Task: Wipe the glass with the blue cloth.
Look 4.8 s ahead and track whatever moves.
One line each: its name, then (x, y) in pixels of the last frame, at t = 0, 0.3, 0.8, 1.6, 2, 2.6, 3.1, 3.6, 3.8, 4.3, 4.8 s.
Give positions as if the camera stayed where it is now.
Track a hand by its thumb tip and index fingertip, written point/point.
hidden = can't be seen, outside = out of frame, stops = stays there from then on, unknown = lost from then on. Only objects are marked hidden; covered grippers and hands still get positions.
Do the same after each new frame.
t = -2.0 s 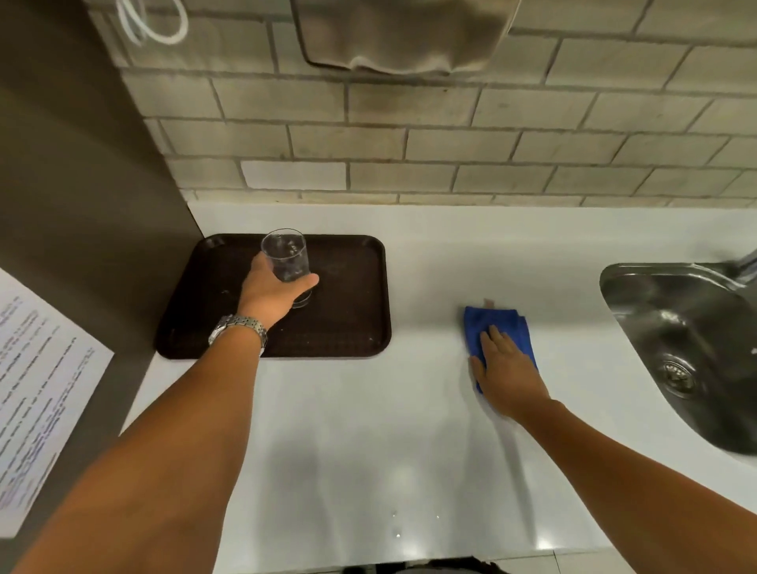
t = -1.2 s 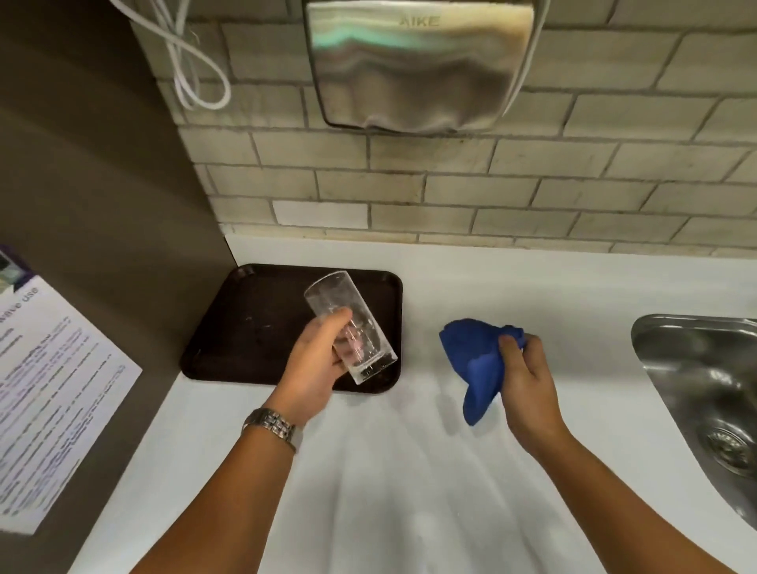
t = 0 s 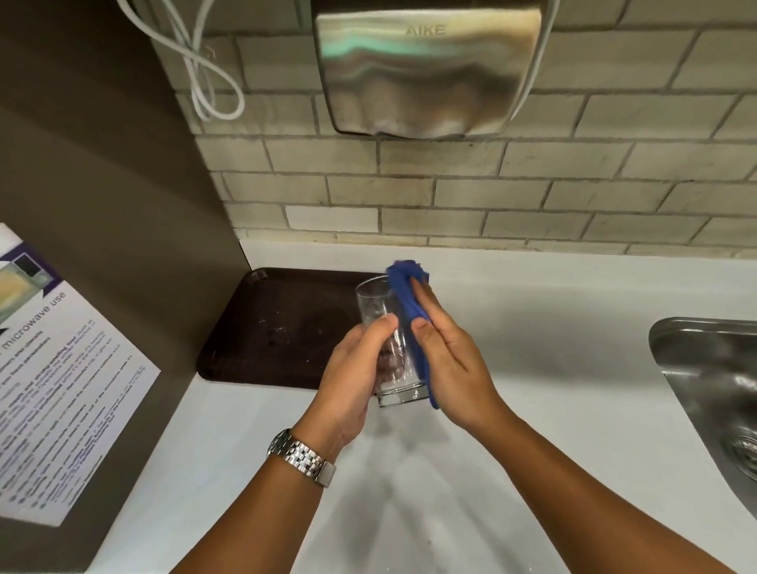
clear drinking glass: (392, 340) (392, 331) (384, 326) (367, 328) (382, 342) (371, 323) (367, 335) (382, 335) (385, 333) (381, 326) (369, 333)
blue cloth: (413, 320) (422, 328) (409, 328) (403, 370) (390, 308) (395, 392) (387, 331) (406, 332) (407, 337) (404, 333) (402, 357)
left hand: (394, 317)/(401, 321) (397, 308)/(397, 321) (395, 290)/(381, 315) (370, 300)/(394, 312) (385, 313)/(401, 314) (368, 296)/(396, 306) (364, 296)/(388, 315) (383, 294)/(385, 319) (389, 294)/(385, 319) (379, 293)/(378, 313) (395, 310)/(359, 324)
right hand: (418, 319)/(409, 279) (422, 328)/(416, 288) (407, 333)/(405, 288) (406, 358)/(396, 325) (398, 315)/(376, 283) (405, 325)/(379, 318) (395, 362)/(371, 333) (403, 310)/(397, 267) (404, 309)/(402, 270) (403, 314)/(403, 277) (407, 315)/(392, 293)

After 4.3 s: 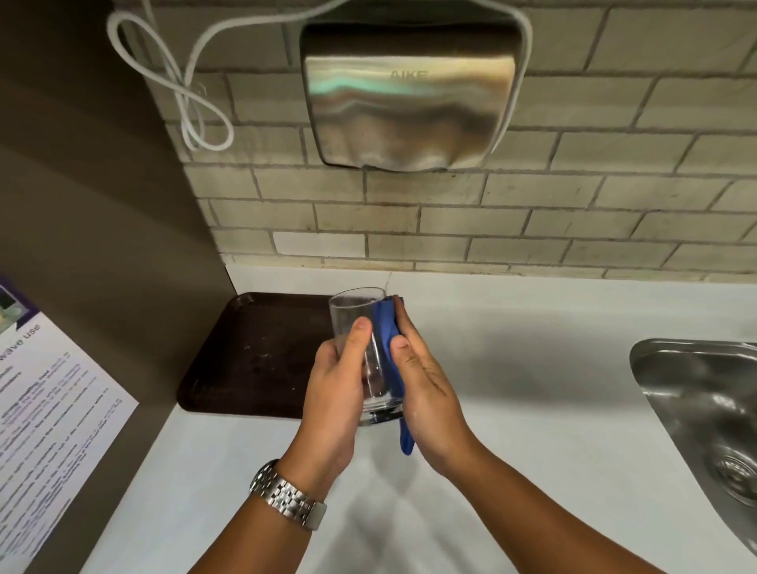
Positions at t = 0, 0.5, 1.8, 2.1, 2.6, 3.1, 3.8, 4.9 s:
clear drinking glass: (368, 355) (355, 362) (356, 365) (357, 371) (341, 358) (345, 370) (320, 358) (356, 338)
blue cloth: (390, 361) (389, 386) (377, 358) (374, 354) (353, 344) (347, 355) (344, 343) (378, 374)
left hand: (365, 321)/(365, 341) (381, 340)/(346, 352) (358, 329)/(382, 335) (358, 336)/(374, 341) (342, 316)/(372, 325) (343, 329)/(375, 337) (316, 318)/(367, 326) (358, 308)/(343, 324)
right hand: (390, 343)/(389, 305) (393, 344)/(379, 321) (378, 336)/(369, 298) (373, 327)/(362, 295) (362, 352)/(344, 316) (370, 364)/(341, 356) (364, 389)/(345, 343) (376, 319)/(355, 316)

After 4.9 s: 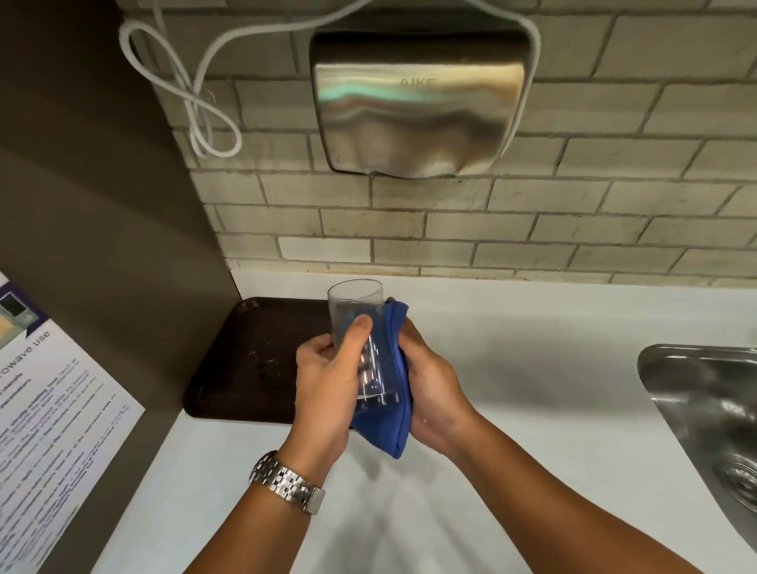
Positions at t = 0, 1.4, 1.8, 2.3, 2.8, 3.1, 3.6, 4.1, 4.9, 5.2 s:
clear drinking glass: (364, 344) (358, 344) (370, 360) (355, 370) (353, 370) (353, 372) (354, 376) (352, 377) (363, 364) (361, 362)
blue cloth: (387, 381) (379, 383) (390, 362) (374, 378) (381, 376) (378, 394) (384, 378) (380, 380) (387, 382) (388, 378)
left hand: (367, 315)/(351, 330) (348, 319)/(363, 329) (371, 332)/(368, 340) (355, 337)/(367, 352) (367, 340)/(377, 346) (351, 339)/(363, 346) (369, 355)/(362, 329) (376, 358)/(353, 353) (354, 332)/(362, 339) (381, 338)/(353, 350)
right hand: (384, 326)/(363, 322) (381, 334)/(356, 337) (393, 318)/(370, 322) (376, 351)/(371, 317) (376, 343)/(372, 316) (382, 359)/(353, 355) (379, 345)/(359, 333) (373, 347)/(358, 337) (378, 348)/(356, 348) (382, 336)/(362, 336)

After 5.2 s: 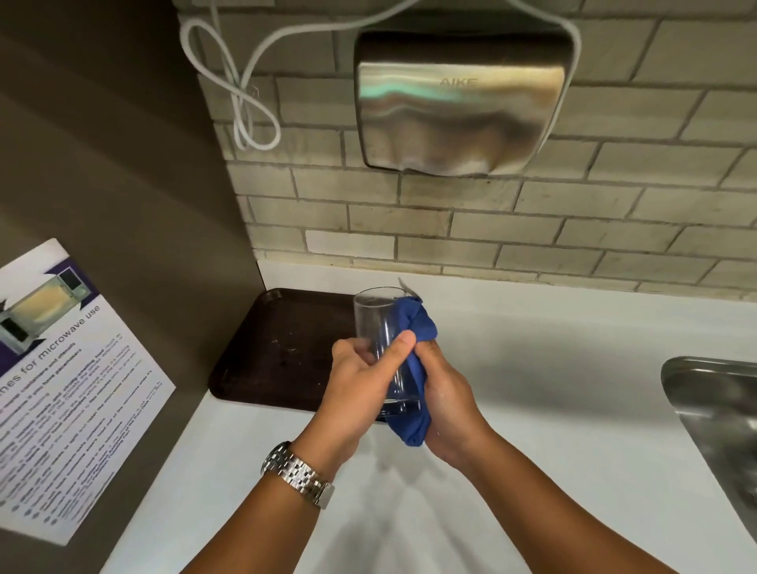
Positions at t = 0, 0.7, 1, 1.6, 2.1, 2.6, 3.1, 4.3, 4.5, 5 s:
clear drinking glass: (388, 352) (386, 355) (375, 335) (384, 357) (360, 354) (370, 360) (379, 365) (386, 366) (383, 367) (370, 378)
blue cloth: (414, 369) (416, 370) (399, 405) (412, 346) (417, 373) (364, 371) (409, 374) (411, 403) (414, 379) (399, 387)
left hand: (410, 329)/(380, 340) (403, 332)/(390, 337) (397, 328)/(376, 317) (382, 335)/(387, 331) (345, 319)/(379, 342) unknown
right hand: (410, 327)/(388, 327) (412, 332)/(382, 334) (398, 350)/(365, 356) (401, 315)/(389, 304) (426, 334)/(395, 336) (373, 393)/(348, 349) (398, 329)/(383, 305) (397, 345)/(375, 359) (411, 340)/(390, 340) (391, 341)/(378, 327)

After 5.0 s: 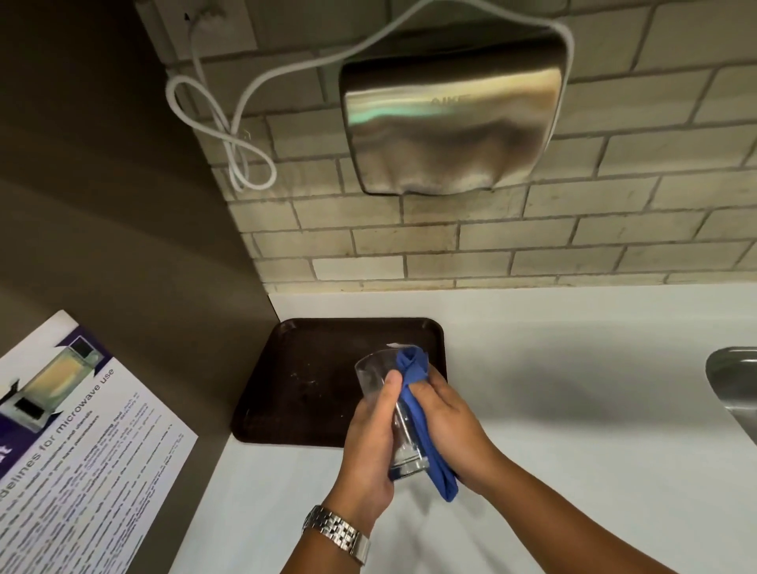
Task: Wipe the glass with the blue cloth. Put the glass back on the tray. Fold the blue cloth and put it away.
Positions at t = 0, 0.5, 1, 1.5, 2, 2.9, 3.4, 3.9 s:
clear drinking glass: (393, 413) (358, 377) (350, 363) stops
blue cloth: (425, 420) (424, 451) (435, 465) (435, 427) (439, 406) (500, 416) (505, 443) (505, 448)
left hand: (400, 373)/(411, 375) (368, 352)/(363, 355) (370, 364)/(340, 346) (395, 390)/(404, 390) (423, 403)/(437, 407) (481, 415)/(461, 384) (504, 451)/(498, 407) (503, 464)/(483, 415)
right hand: (410, 372)/(395, 357) (420, 412)/(407, 429) (439, 419)/(416, 426) (451, 390)/(424, 391) (462, 376)/(438, 385) (530, 400)/(512, 394) (511, 456)/(509, 419) (509, 452)/(514, 412)

